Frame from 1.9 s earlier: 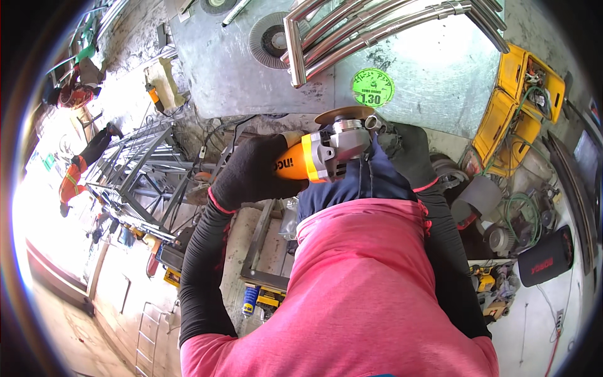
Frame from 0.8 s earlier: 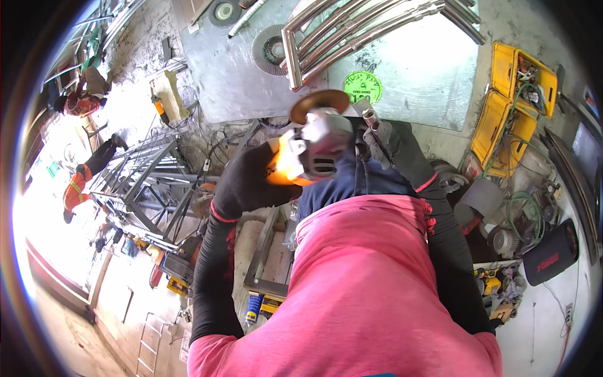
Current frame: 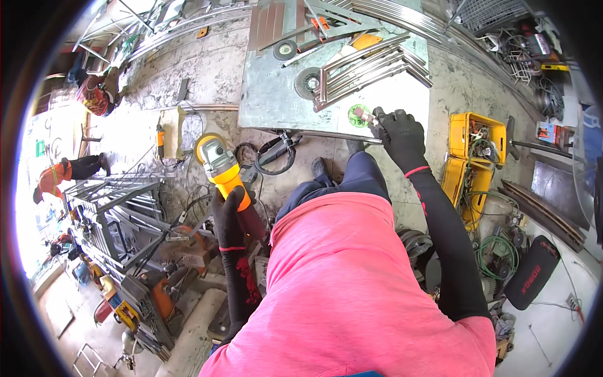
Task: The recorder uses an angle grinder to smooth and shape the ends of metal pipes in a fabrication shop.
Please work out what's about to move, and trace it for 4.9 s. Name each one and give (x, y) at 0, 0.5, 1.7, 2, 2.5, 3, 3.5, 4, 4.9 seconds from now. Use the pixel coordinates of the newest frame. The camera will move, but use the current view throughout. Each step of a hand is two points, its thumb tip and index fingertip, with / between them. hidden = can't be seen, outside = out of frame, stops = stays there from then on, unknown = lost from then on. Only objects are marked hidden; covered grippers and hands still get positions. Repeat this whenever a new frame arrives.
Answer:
yellow angle grinder: (227, 179) (254, 140) (288, 110) (270, 88) (266, 96) (250, 118) (228, 105) (234, 78) (178, 119)
left hand: (236, 189)/(236, 179) (261, 167)/(255, 153) (290, 166)/(292, 156) (282, 122)/(268, 127) (282, 114)/(257, 113) (278, 118)/(261, 123) (267, 119)/(252, 125) (268, 113)/(249, 101) (456, 155)/(453, 150)
right hand: (383, 128)/(382, 113) (283, 165)/(281, 171) (278, 152)/(284, 137) (385, 103)/(392, 100) (355, 120)/(375, 118) (358, 123)/(368, 116) (355, 123)/(363, 122) (372, 122)/(381, 118) (454, 176)/(458, 176)

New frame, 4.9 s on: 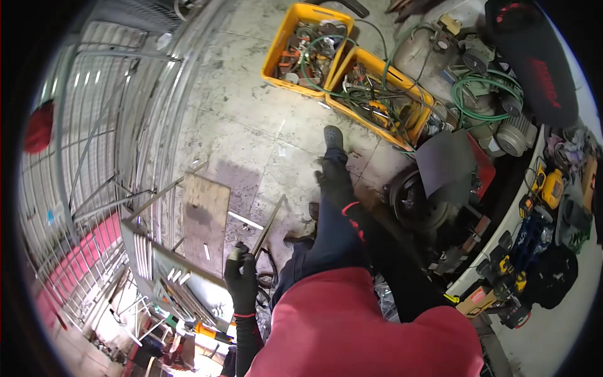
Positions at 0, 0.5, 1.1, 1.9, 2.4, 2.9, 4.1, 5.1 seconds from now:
locking pliers: hidden hidden hidden hidden hidden hidden (217, 314) (226, 301)
short metal pipe piece: hidden hidden hidden hidden hidden hidden (211, 317) (218, 304)
claw hammer: hidden hidden hidden hidden (411, 89) (271, 203) (234, 320) (236, 304)
left hand: (248, 257)/(246, 249) (286, 176)/(280, 169) (292, 193)/(291, 196) (294, 215)/(290, 214) (302, 212)/(301, 206) (252, 217)/(248, 206) (233, 323)/(237, 316) (238, 308)/(244, 302)
right hand: (316, 174)/(320, 162) (395, 134)/(398, 132) (377, 107)/(377, 103) (359, 100)/(358, 97) (389, 88)/(389, 83) (282, 191)/(275, 182) (231, 285)/(222, 281) (235, 277)/(244, 268)

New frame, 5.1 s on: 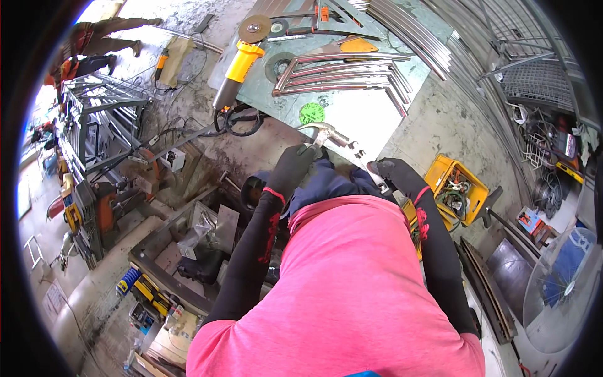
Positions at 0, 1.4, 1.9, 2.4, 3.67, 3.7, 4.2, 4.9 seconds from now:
locking pliers: (375, 172) (366, 161) (369, 159) (366, 156) (407, 121) (407, 121) (384, 115) (382, 123)
short metal pipe piece: (354, 146) (349, 145) (357, 142) (351, 140) (401, 113) (401, 112) hidden hidden
claw hammer: (316, 146) (292, 135) (317, 138) (305, 127) (346, 118) (347, 118) (317, 117) (317, 117)
left hand: (313, 151)/(317, 158) (297, 146)/(295, 139) (316, 147)/(315, 151) (304, 136)/(307, 141) (359, 115)/(357, 109) (363, 113)/(359, 105) (360, 94)/(377, 93) (368, 100)/(378, 99)
right hand: (372, 166)/(377, 175) (372, 164)/(372, 174) (370, 161)/(372, 166) (368, 160)/(372, 164) (406, 139)/(402, 136) (405, 138)/(401, 135) (385, 135)/(378, 121) (385, 143)/(375, 138)

